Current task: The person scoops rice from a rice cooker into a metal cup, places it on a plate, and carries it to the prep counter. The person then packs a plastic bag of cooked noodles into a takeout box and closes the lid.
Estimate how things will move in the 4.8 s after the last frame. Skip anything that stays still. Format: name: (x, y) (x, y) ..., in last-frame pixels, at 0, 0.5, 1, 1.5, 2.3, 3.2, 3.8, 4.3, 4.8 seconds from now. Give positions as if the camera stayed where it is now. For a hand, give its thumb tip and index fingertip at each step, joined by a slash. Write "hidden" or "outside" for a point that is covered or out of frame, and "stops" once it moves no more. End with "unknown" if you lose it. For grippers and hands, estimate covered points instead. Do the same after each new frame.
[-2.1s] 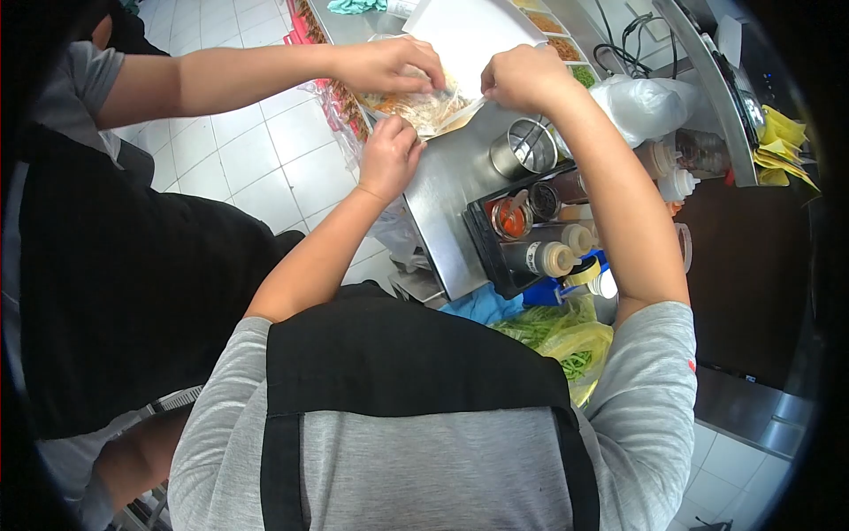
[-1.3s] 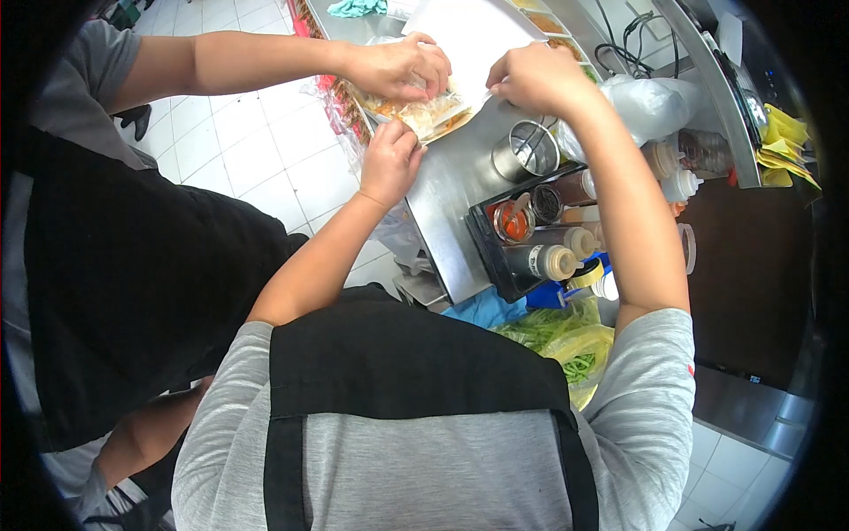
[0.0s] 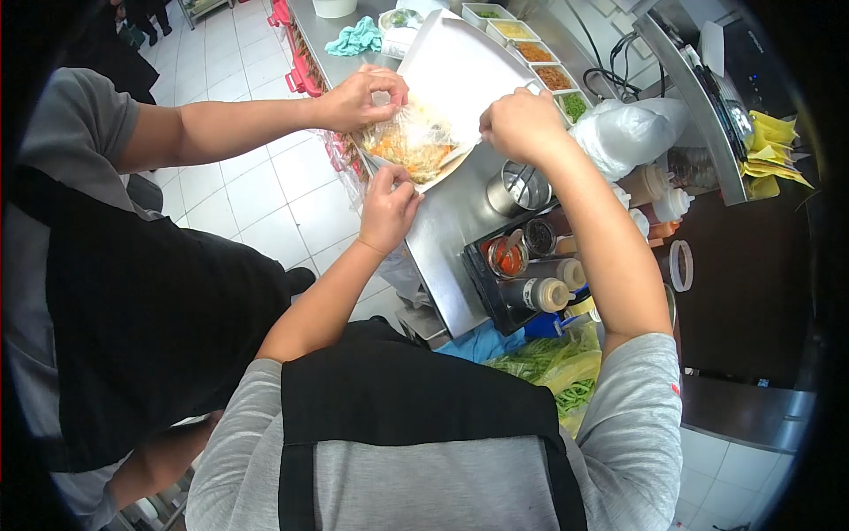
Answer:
white plastic rice paddle: (467, 141) (462, 145) (463, 137) (461, 139) (457, 141) (463, 147) (494, 130) (398, 98) (550, 162)
left hand: (418, 200)/(408, 196) (418, 200)/(408, 195) (420, 197)/(410, 193) (421, 196)/(409, 192) (418, 194)/(411, 189) (415, 191)/(408, 190) (397, 184)/(370, 163) (326, 108)/(329, 105) (332, 98)/(352, 109)
right hand: (497, 134)/(496, 129) (485, 134)/(483, 129) (485, 124)/(484, 120) (504, 138)/(500, 132) (483, 126)/(476, 125) (490, 135)/(487, 133) (513, 137)/(511, 127) (426, 93)/(417, 90) (584, 167)/(580, 165)

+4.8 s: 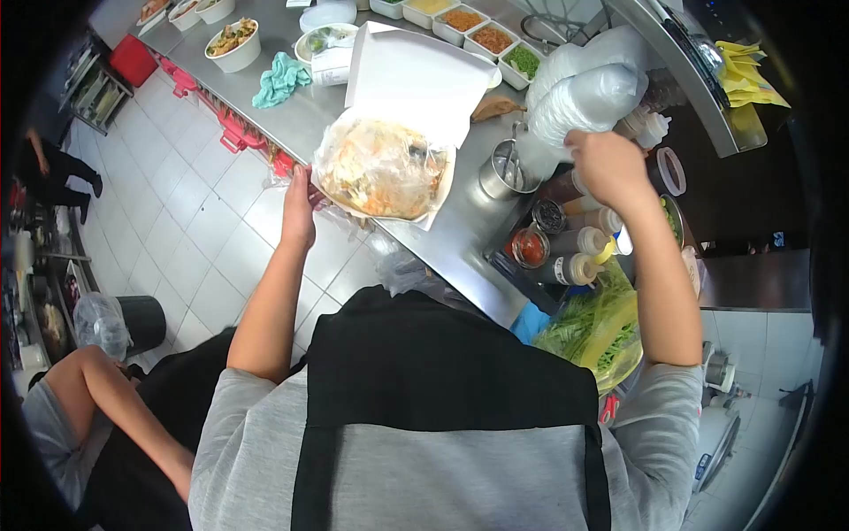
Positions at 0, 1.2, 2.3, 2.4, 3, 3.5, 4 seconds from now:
white plastic rice paddle: (544, 155) (534, 192) (534, 192) (534, 192) (534, 192) (534, 192) (527, 170)
left hand: (295, 166)/(317, 162) (374, 227)/(379, 219) (417, 132)/(414, 124) (417, 132)/(414, 121) (353, 127)/(352, 111) (342, 145)/(363, 128) (346, 154)/(364, 122)
right hand: (579, 152)/(572, 148) (425, 174)/(418, 169) (394, 181)/(388, 170) (387, 178)/(385, 158) (404, 165)/(407, 139) (402, 158)/(405, 139) (534, 186)/(532, 177)

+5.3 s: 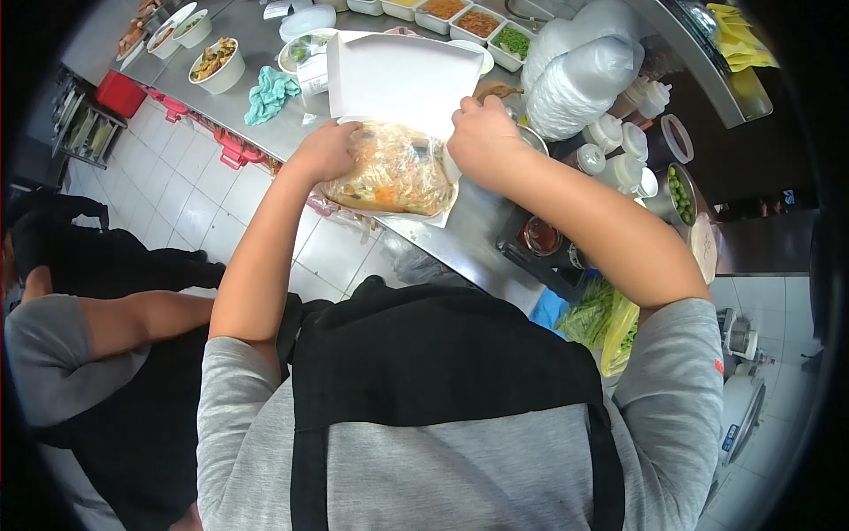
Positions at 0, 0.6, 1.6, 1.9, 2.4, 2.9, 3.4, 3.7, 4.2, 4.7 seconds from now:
white plastic rice paddle: (452, 159) (483, 136) (453, 164) (454, 165) (457, 183) (456, 170) (465, 172) (453, 167) (450, 172) (323, 131)
left hand: (347, 157)/(360, 125) (347, 159)/(360, 126) (383, 144)/(399, 130) (419, 158)/(433, 160) (418, 154)/(428, 153) (420, 155)/(431, 154) (418, 160)/(431, 156) (421, 154)/(431, 157) (421, 149)/(432, 142) (261, 180)/(263, 163)
right hand: (473, 154)/(474, 149) (507, 118)/(501, 112) (473, 152)/(466, 149) (473, 156)/(467, 148) (472, 166)/(471, 165) (476, 156)/(473, 152) (490, 155)/(485, 152) (471, 145)/(468, 141) (475, 153)/(473, 151) (372, 115)/(365, 120)

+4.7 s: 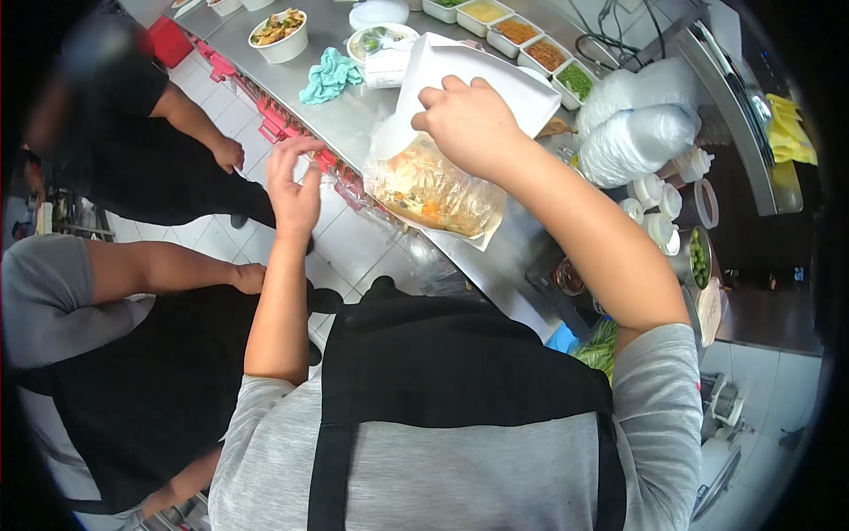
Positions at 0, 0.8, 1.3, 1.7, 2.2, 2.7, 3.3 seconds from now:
white plastic rice paddle: (398, 133) (403, 133) (463, 95) (594, 191) (618, 267) hidden hidden
left hand: (317, 165)/(323, 148) (372, 174)/(372, 166) (382, 154)/(391, 142) (389, 106)/(392, 87) (443, 210)/(486, 176) (521, 447)/(555, 446) (570, 476)/(580, 475)
right hand: (449, 128)/(439, 131) (438, 118)/(436, 120) (522, 104)/(509, 102) (618, 195)/(617, 193) (536, 361)/(545, 346) (511, 521)/(513, 525) (473, 517)/(471, 512)

